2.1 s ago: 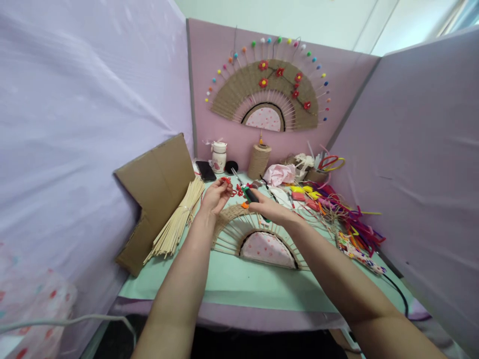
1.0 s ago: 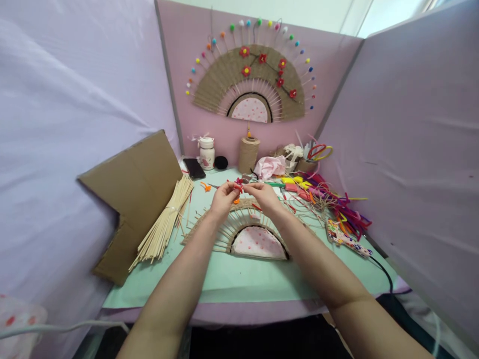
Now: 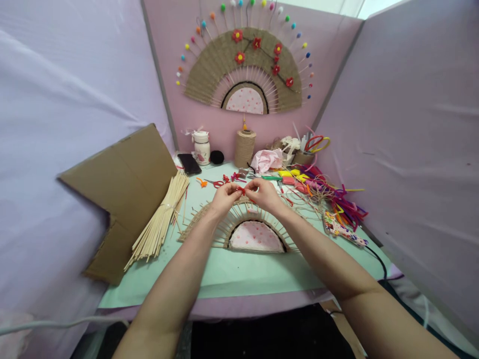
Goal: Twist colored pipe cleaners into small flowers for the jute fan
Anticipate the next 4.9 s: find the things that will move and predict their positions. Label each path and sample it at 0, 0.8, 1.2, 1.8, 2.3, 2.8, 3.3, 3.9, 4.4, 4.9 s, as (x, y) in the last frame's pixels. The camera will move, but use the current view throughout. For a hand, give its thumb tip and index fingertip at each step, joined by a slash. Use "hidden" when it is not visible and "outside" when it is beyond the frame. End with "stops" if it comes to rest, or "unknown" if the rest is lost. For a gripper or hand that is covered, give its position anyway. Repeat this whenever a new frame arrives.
red pipe-cleaner flower: (241, 190) (246, 196) (246, 197) (244, 192) (244, 191) (248, 196) (245, 194) (246, 195) (245, 195) (253, 194)
left hand: (245, 192)/(242, 191) (249, 199)/(248, 197) (250, 200)/(248, 198) (246, 193)/(243, 191) (248, 193)/(245, 193) (250, 193)/(249, 193) (248, 194)/(245, 193) (247, 195)/(245, 195) (249, 193)/(246, 195) (255, 197)/(251, 192)
right hand: (244, 191)/(245, 193) (250, 196)/(250, 197) (249, 198)/(252, 199) (250, 192)/(249, 193) (249, 192)/(249, 193) (251, 194)/(248, 195) (248, 197)/(251, 191) (250, 197)/(254, 190) (249, 197)/(245, 194) (255, 193)/(256, 193)

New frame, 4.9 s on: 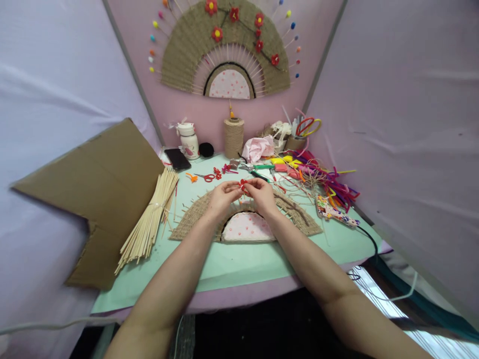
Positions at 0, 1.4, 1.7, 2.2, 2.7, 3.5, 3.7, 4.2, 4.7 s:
left hand: (244, 189)/(240, 184) (244, 187)/(240, 187) (243, 188)/(240, 187) (243, 188)/(241, 188) (243, 191)/(242, 192) (242, 192)/(242, 194) (244, 191)/(242, 196) (241, 193)/(241, 192) (243, 191)/(242, 188)
right hand: (244, 184)/(245, 184) (243, 186)/(244, 187) (243, 187)/(244, 188) (242, 186)/(241, 188) (243, 187)/(240, 192) (243, 189)/(241, 193) (243, 188)/(241, 193) (242, 189)/(241, 194) (247, 187)/(246, 190)

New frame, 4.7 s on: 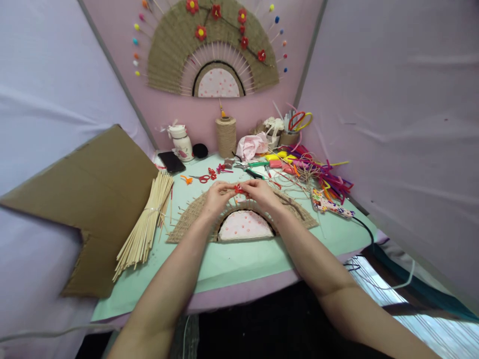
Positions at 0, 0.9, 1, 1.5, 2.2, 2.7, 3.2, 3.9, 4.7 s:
red pipe-cleaner flower: (237, 188) (234, 187) (234, 188) (235, 188) (233, 189) (233, 189) (225, 187) (221, 186) (215, 181)
floral-patterned glue gun: (331, 207) (331, 207) (331, 207) (331, 207) (331, 207) (331, 207) (331, 207) (326, 201) (297, 197)
left hand: (237, 191)/(235, 188) (233, 190)/(234, 189) (233, 190)/(235, 189) (234, 192)/(237, 190) (236, 187)/(234, 188) (234, 188)/(231, 189) (227, 186)/(225, 187) (220, 187)/(219, 184) (215, 184)/(212, 182)
right hand: (239, 186)/(239, 189) (235, 188)/(238, 183) (237, 189)/(237, 182) (238, 190)/(237, 179) (238, 187)/(240, 180) (233, 192)/(236, 197) (264, 192)/(263, 195) (333, 210)/(332, 195) unknown

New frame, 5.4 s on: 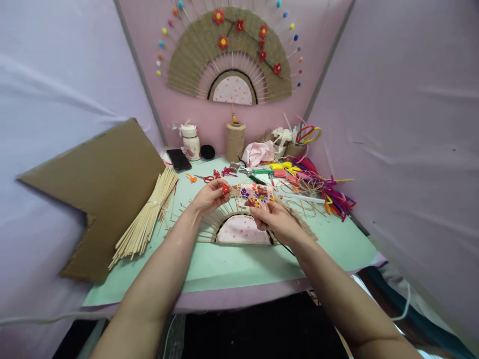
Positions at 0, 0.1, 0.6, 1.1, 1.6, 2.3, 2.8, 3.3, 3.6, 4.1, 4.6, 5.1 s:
red pipe-cleaner flower: (225, 189) (225, 190) (225, 190) (225, 190) (226, 190) (225, 190) (227, 181) (237, 186) stops
floral-patterned glue gun: (256, 196) (253, 197) (250, 199) (250, 200) (250, 200) (250, 201) (280, 201) (299, 203) (302, 203) stops
left hand: (227, 188)/(225, 186) (227, 188)/(225, 187) (227, 189)/(226, 186) (227, 189)/(227, 187) (228, 189)/(227, 187) (227, 189)/(226, 187) (230, 181)/(225, 179) (236, 188)/(236, 188) (235, 188)/(236, 188) (232, 189)/(235, 188) (233, 190)/(236, 190) (233, 184)/(235, 184)
right hand: (250, 208)/(258, 217) (247, 208)/(255, 217) (245, 208)/(256, 227) (245, 209)/(257, 230) (245, 210)/(256, 229) (245, 211)/(257, 231) (269, 210)/(275, 228) (287, 214)/(291, 230) (290, 213)/(293, 229) stops

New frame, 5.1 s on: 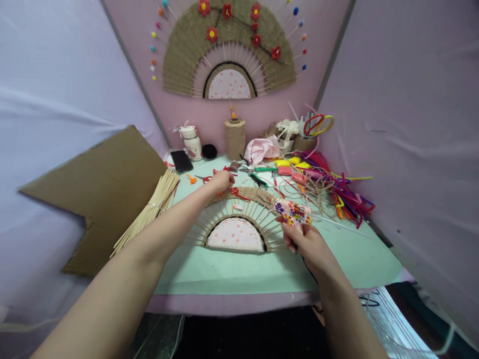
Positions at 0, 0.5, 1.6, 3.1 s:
floral-patterned glue gun: (293, 213) (295, 216) (301, 218) (311, 219)
left hand: (230, 185)/(234, 185) (238, 196)/(239, 198) (233, 190)/(240, 176) (230, 199)/(237, 197)
right hand: (283, 223)/(288, 241) (284, 225)/(290, 243) (288, 227)/(294, 246) (298, 227)/(303, 246)

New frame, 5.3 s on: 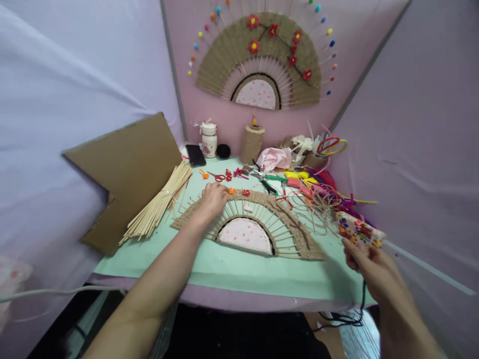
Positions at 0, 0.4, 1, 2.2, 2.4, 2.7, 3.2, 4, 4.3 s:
red pipe-cleaner flower: (238, 173) (238, 173) (238, 173) (238, 173) (237, 163) (230, 173) (233, 187) (236, 194) (236, 194)
floral-patterned glue gun: (359, 232) (348, 241) (335, 250) stops
left hand: (224, 194)/(229, 191) (212, 188)/(215, 185) (208, 186)/(209, 183) (209, 187)/(211, 185) (210, 186)/(212, 184) (214, 175)/(219, 179) (230, 186)/(231, 184) (233, 195)/(236, 196) (234, 197)/(237, 197)
right hand: (340, 241)/(345, 251) (353, 254)/(354, 242) (329, 222)/(330, 210) (240, 171)/(241, 171) (238, 163)/(239, 164) (232, 177)/(230, 177) (241, 184)/(239, 184) (238, 189)/(236, 195) (238, 193)/(235, 193)

